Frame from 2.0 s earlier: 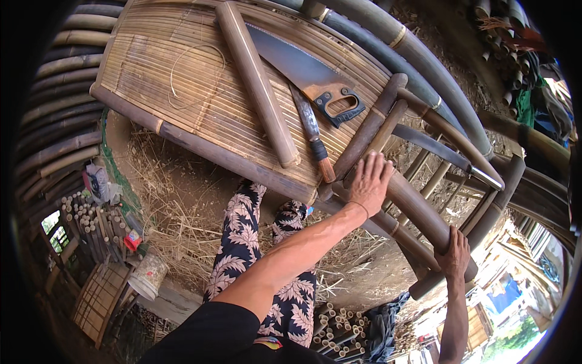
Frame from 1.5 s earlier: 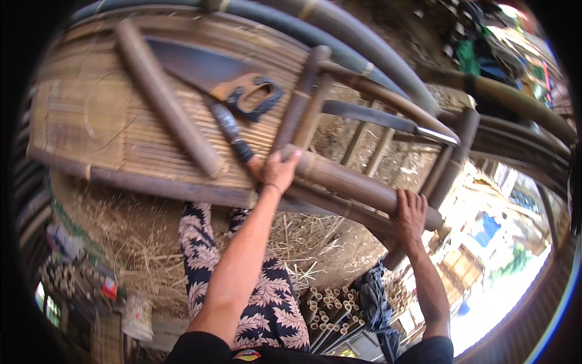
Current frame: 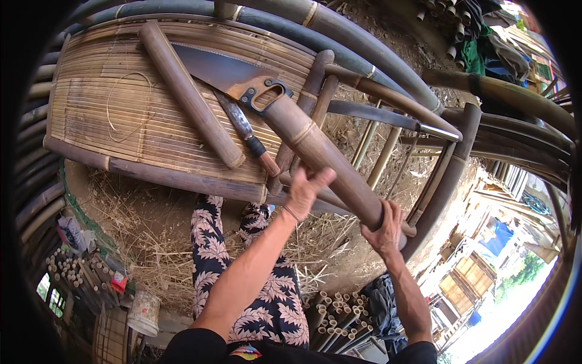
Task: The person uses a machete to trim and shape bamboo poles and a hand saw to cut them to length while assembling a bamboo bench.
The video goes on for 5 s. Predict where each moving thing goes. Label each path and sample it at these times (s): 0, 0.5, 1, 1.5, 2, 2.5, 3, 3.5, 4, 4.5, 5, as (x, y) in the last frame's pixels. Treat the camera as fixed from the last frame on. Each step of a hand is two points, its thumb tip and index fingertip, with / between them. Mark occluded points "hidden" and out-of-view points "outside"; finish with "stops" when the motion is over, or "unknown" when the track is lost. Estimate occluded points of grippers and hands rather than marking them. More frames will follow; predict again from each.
thick brown bamboo tube: (332, 167) (363, 192) (362, 182) (367, 191) (373, 191) (370, 192) (365, 186) (367, 186) (367, 176) (363, 184) (374, 194)
left hand: (331, 177)/(321, 158) (377, 201)/(390, 189) (347, 171)/(351, 160) (327, 184)/(342, 161) (317, 182)/(334, 155) (322, 183)/(338, 158) (333, 173)/(344, 159) (340, 187)/(341, 154) (347, 166)/(346, 154) (373, 202)/(383, 176) (360, 202)/(377, 177)
right hand: (363, 226)/(381, 199) (418, 239)/(429, 206) (413, 226)/(424, 201) (422, 234)/(444, 211) (417, 231)/(436, 210) (420, 232)/(437, 210) (399, 221)/(407, 191) (405, 218)/(411, 192) (411, 217)/(416, 188) (400, 216)/(408, 189) (428, 222)/(434, 218)

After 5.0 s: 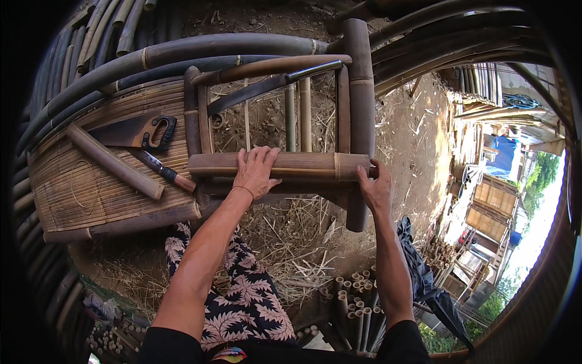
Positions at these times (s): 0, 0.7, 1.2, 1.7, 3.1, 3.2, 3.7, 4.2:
thick brown bamboo tube: (282, 167) (281, 165) (283, 165) (282, 163) (252, 173) (252, 171) (250, 169) (248, 169)
left hand: (277, 180)/(277, 149) (277, 180)/(277, 149) (277, 180)/(276, 148) (281, 177)/(282, 146) (219, 173)/(220, 176) (221, 172)/(222, 175) (219, 162)/(220, 172) (237, 155)/(246, 158)
right hand: (361, 169)/(374, 161) (353, 165)/(369, 163) (353, 164)/(368, 163) (362, 160)/(376, 159) (171, 136)/(160, 133) (170, 136)/(162, 135) (180, 132)/(171, 132) (177, 135)/(174, 133)

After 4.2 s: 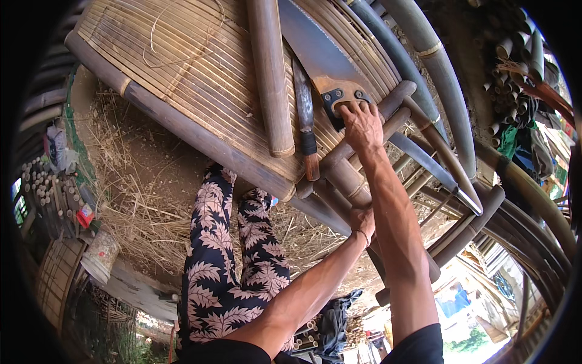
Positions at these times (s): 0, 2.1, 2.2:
thick brown bamboo tube: (373, 211) (390, 214) (392, 219)
hand saw: (323, 62) (433, 339) (452, 341)
left hand: (381, 196)/(374, 197) (425, 253)/(435, 247) (412, 254)/(435, 244)
right hand: (347, 116)/(345, 110) (432, 352)/(428, 346) outside

